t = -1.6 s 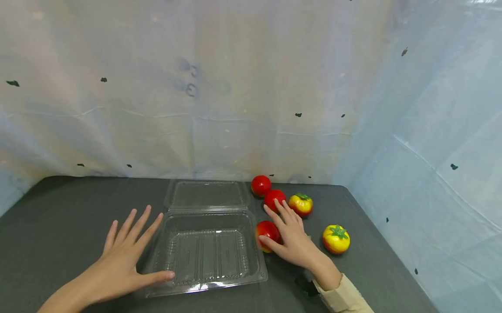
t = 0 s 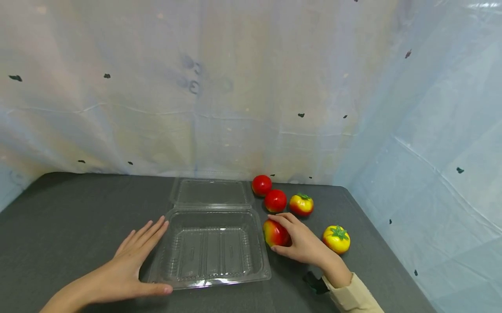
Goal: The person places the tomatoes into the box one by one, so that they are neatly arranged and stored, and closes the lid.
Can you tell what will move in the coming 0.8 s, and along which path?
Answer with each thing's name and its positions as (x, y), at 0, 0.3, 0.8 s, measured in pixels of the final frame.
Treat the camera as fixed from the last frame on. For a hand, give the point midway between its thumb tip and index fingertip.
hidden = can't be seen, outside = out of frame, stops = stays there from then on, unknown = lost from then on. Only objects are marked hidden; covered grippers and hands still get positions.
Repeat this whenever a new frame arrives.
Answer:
red and yellow tomato: (276, 233) (278, 227) (280, 221)
right hand: (267, 234) (271, 227) (273, 220)

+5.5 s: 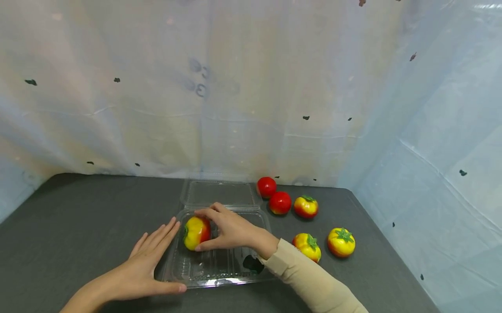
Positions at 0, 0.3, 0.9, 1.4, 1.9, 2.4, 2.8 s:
right hand: (191, 232) (195, 227) (206, 220) (218, 220) (230, 219) (244, 219) (257, 220)

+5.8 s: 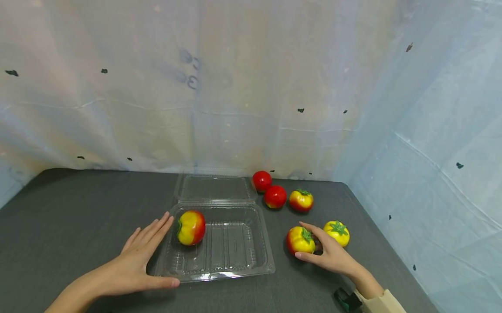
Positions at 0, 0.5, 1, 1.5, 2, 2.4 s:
red and yellow tomato: (300, 242) (298, 241) (294, 231) (290, 224) (284, 215) (274, 210)
right hand: (296, 238) (293, 238) (288, 229) (285, 222) (278, 215) (268, 208)

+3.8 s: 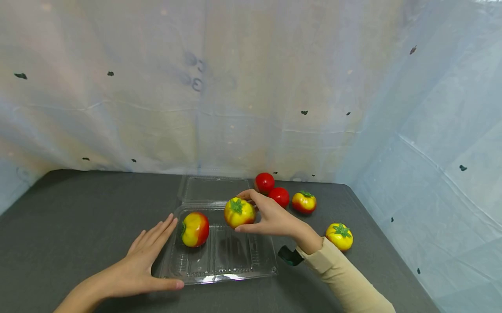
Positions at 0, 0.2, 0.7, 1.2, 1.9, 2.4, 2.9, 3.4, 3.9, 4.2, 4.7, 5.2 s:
red and yellow tomato: (240, 214) (237, 216) (230, 221) (224, 224) (221, 230) (230, 232) (240, 236) (238, 240) (229, 232) (226, 233) (225, 235) (224, 229)
right hand: (234, 215) (230, 217) (221, 222) (217, 226) (210, 235) (211, 232) (227, 238) (232, 242) (219, 234) (215, 237) (215, 237) (215, 230)

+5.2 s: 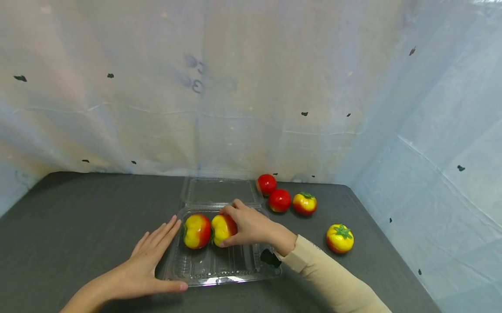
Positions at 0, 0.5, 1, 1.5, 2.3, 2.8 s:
right hand: (215, 231) (217, 230) (222, 228) (232, 222) (255, 207) (262, 201)

